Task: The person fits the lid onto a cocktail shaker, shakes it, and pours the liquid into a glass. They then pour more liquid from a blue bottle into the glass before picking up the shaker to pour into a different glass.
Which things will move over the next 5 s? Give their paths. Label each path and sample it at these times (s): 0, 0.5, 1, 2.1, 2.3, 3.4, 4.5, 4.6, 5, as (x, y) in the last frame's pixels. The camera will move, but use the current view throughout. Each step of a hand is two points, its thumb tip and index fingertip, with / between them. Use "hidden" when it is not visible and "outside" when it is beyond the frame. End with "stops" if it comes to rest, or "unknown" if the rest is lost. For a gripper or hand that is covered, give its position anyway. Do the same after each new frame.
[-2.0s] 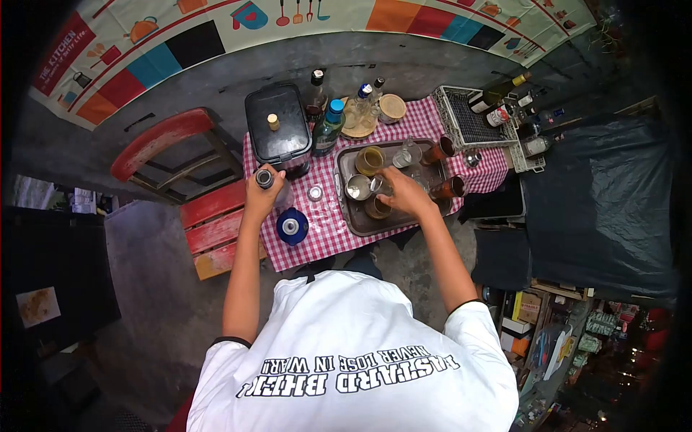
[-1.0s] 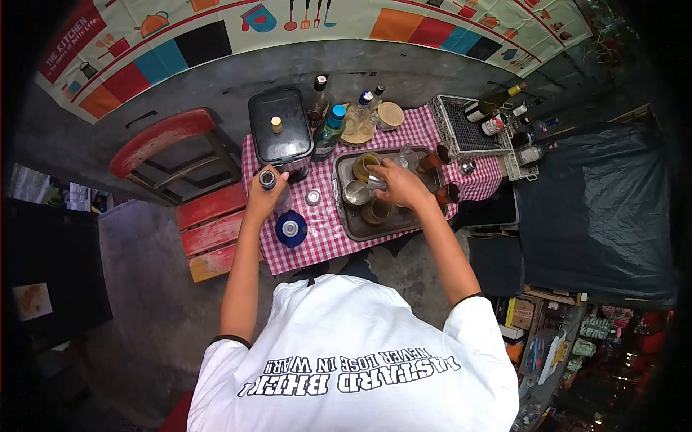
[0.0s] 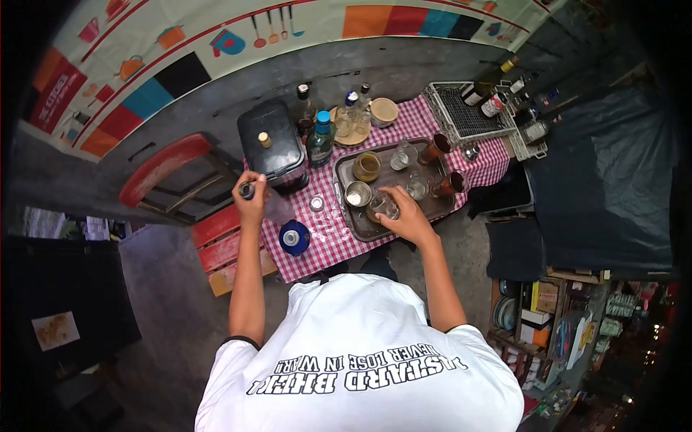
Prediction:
frosted vodka bottle: (270, 203) (239, 250) (411, 257) (421, 262) (414, 264) (382, 262) (311, 263) (306, 261) (289, 253)
clear shot glass: (384, 204) (406, 191) (445, 218) (488, 222) (487, 224) (463, 224) (409, 227) (406, 228) (396, 226)
left hand: (263, 175)/(262, 183) (221, 192)/(222, 214) (428, 240)/(420, 234) (468, 236)/(458, 235) (465, 236)/(456, 233) (446, 240)/(427, 239) (393, 246)/(374, 243) (389, 246)/(371, 242) (376, 243)/(357, 237)
right hand: (380, 216)/(382, 189) (403, 206)/(402, 172) (445, 238)/(438, 201) (485, 237)/(487, 208) (484, 239)/(486, 211) (461, 237)/(462, 210) (406, 242)/(407, 214) (403, 243)/(404, 214) (392, 242)/(394, 211)

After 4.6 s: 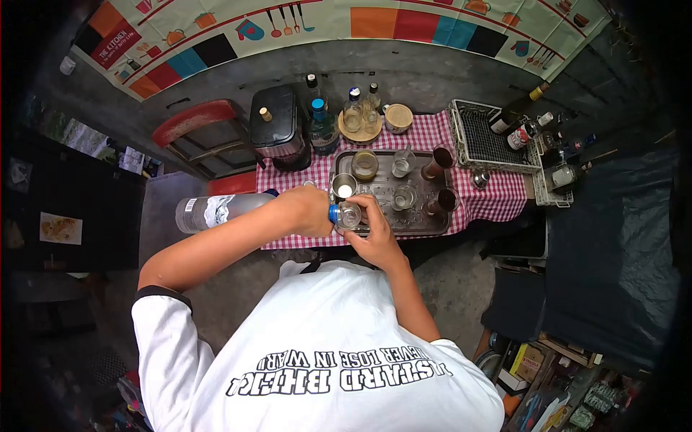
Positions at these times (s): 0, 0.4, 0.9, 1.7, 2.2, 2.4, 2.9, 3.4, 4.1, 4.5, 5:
frosted vodka bottle: (244, 212) (235, 201) (226, 190) (205, 171) (210, 157) (220, 159) (240, 159) (247, 170) stops
clear shot glass: (349, 216) (338, 210) (322, 203) (294, 174) (284, 140) (302, 154) (348, 187) (353, 184) (346, 178) (347, 174) (334, 173)
left hand: (324, 226)/(312, 219) (312, 219)/(302, 210) (297, 210)/(291, 204) (269, 183)/(264, 177) (247, 129)/(237, 135) (239, 125)/(234, 140) (244, 136)/(242, 145) (255, 152)/(249, 162) (258, 154)/(254, 161) (257, 154)/(252, 157) (249, 140)/(247, 154)
right hand: (344, 230)/(349, 201) (332, 226)/(339, 194) (315, 218)/(324, 187) (283, 190)/(296, 158) (270, 158)/(285, 123) (291, 169)/(305, 138) (343, 197)/(351, 174) (352, 194)/(357, 173) (346, 189)/(348, 165) (343, 185)/(347, 161) (325, 181)/(336, 157)

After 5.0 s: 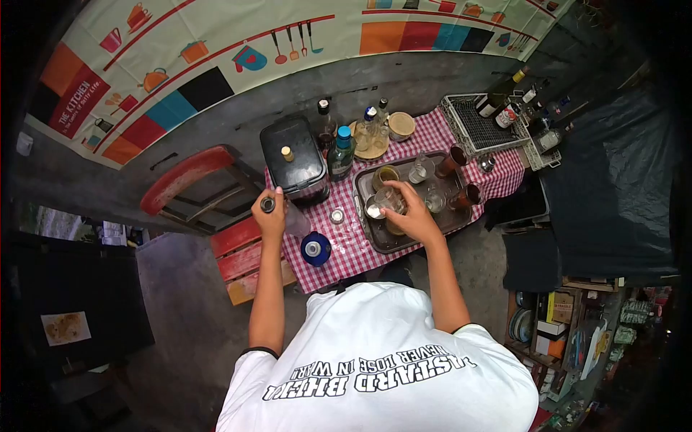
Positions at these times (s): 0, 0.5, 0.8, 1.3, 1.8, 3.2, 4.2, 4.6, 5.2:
frosted vodka bottle: (289, 218) (259, 266) (362, 290) (431, 287) (450, 276) (400, 276) (335, 273) (319, 266) (286, 252)
clear shot glass: (389, 201) (408, 196) (431, 215) (497, 235) (515, 243) (480, 244) (437, 248) (424, 246) (397, 240)
left hand: (279, 187)/(280, 203) (241, 210)/(239, 236) (382, 244)/(367, 263) (474, 251)/(467, 249) (491, 252)/(486, 241) (461, 260)/(453, 253) (418, 268)/(407, 258) (404, 262)/(394, 256) (373, 256)/(365, 250)
right hand: (384, 211)/(387, 184) (406, 216)/(405, 182) (432, 238)/(421, 198) (497, 255)/(492, 221) (512, 259)/(514, 230) (476, 261)/(477, 231) (434, 266)/(433, 235) (421, 263)/(420, 232) (391, 260)/(393, 225)

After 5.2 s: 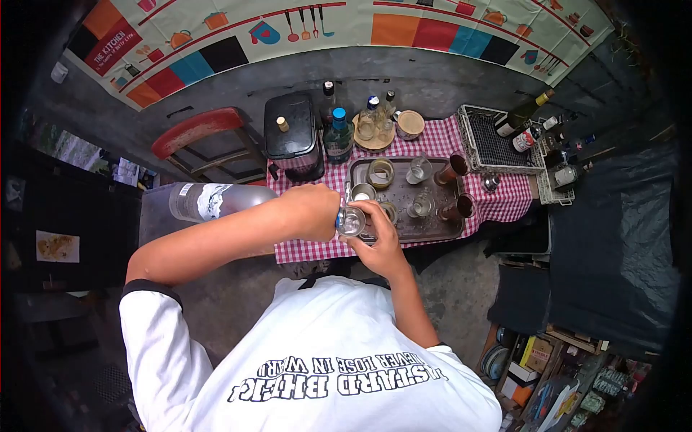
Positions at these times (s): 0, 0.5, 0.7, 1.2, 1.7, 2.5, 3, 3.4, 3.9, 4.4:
frosted vodka bottle: (242, 203) (228, 183) (233, 177) (244, 176) (260, 182) (267, 182) (269, 182) (263, 179) (241, 187) (238, 201)
clear shot glass: (351, 221) (330, 206) (330, 194) (373, 198) (375, 198) (374, 189) (370, 190) (345, 176) (318, 188) (329, 205)
left hand: (322, 230)/(318, 222) (300, 214)/(297, 203) (298, 200)/(299, 192) (276, 153)/(258, 161) (280, 163)/(267, 173) (279, 164)/(267, 174) (280, 162)/(269, 174) (291, 160)/(278, 170) (298, 199)/(301, 193) (304, 212)/(308, 204)
right hand: (342, 240)/(350, 205) (320, 223)/(330, 189) (318, 210)/(331, 176) (361, 209)/(374, 184) (368, 207)/(375, 185) (373, 200)/(377, 177) (370, 201)/(374, 176) (337, 190)/(345, 161) (313, 205)/(318, 170) (326, 221)/(325, 186)

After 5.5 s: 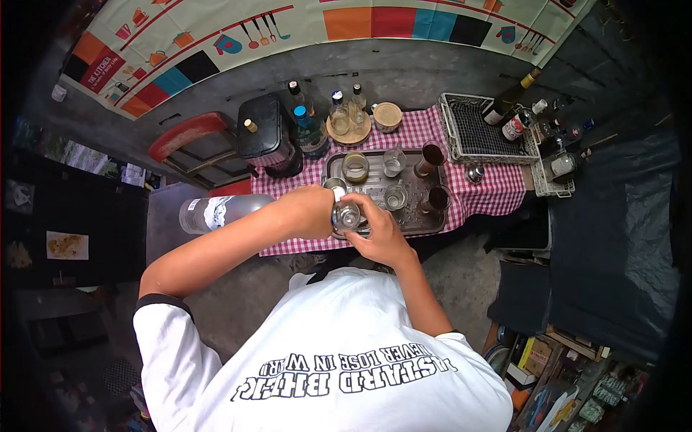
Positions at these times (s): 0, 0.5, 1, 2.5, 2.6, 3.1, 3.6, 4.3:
frosted vodka bottle: (244, 212) (254, 219) (260, 221) (229, 173) (232, 175) (239, 177) stops
clear shot glass: (348, 215) (362, 218) (365, 221) (341, 188) (341, 189) (335, 187) (325, 191) (319, 186)
left hand: (322, 226)/(321, 218) (334, 228)/(332, 223) (340, 231)/(341, 224) (231, 148)/(223, 162) (235, 151)/(226, 164) (244, 155)/(235, 167) (247, 163)/(240, 167) (252, 229)/(240, 206)
right hand: (344, 232)/(345, 197) (356, 233)/(358, 201) (362, 236)/(363, 204) (335, 198)/(342, 176) (335, 197)/(343, 176) (333, 196)/(337, 173) (319, 203)/(327, 179) (309, 197)/(320, 173)

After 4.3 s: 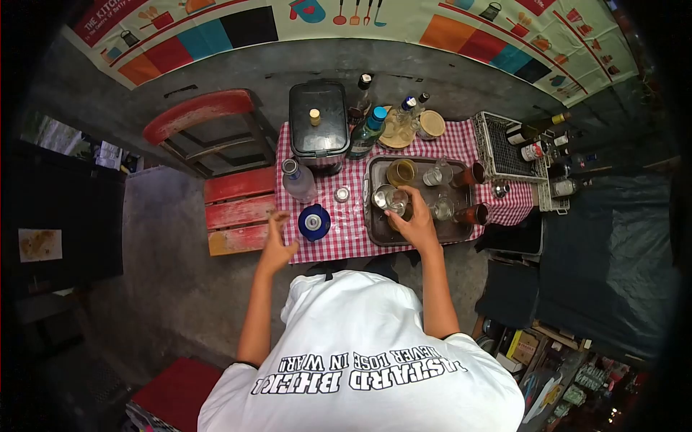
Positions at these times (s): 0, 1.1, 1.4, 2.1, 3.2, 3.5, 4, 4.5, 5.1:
clear shot glass: (399, 201) (444, 232) (507, 252) (505, 233) (454, 221) (437, 219) (426, 218) (433, 218) (448, 218)
cobalt blue bottle: (314, 222) (372, 254) (448, 265) (471, 257) (386, 230) (367, 223) (363, 213) (378, 213) (411, 222)
left hand: (298, 239)/(281, 211) (378, 262)/(353, 236) (435, 274)/(427, 242) (439, 268)/(437, 226) (343, 244)/(349, 189) (325, 238)/(334, 180) (315, 221)/(328, 173) (322, 218)/(338, 167) (343, 222)/(363, 177)
right hand: (387, 211)/(401, 187) (438, 251)/(438, 214) (500, 272)/(508, 232) (496, 254)/(506, 215) (443, 243)/(456, 201) (424, 240)/(437, 199) (415, 240)/(426, 198) (420, 242)/(431, 200) (439, 240)/(447, 200)

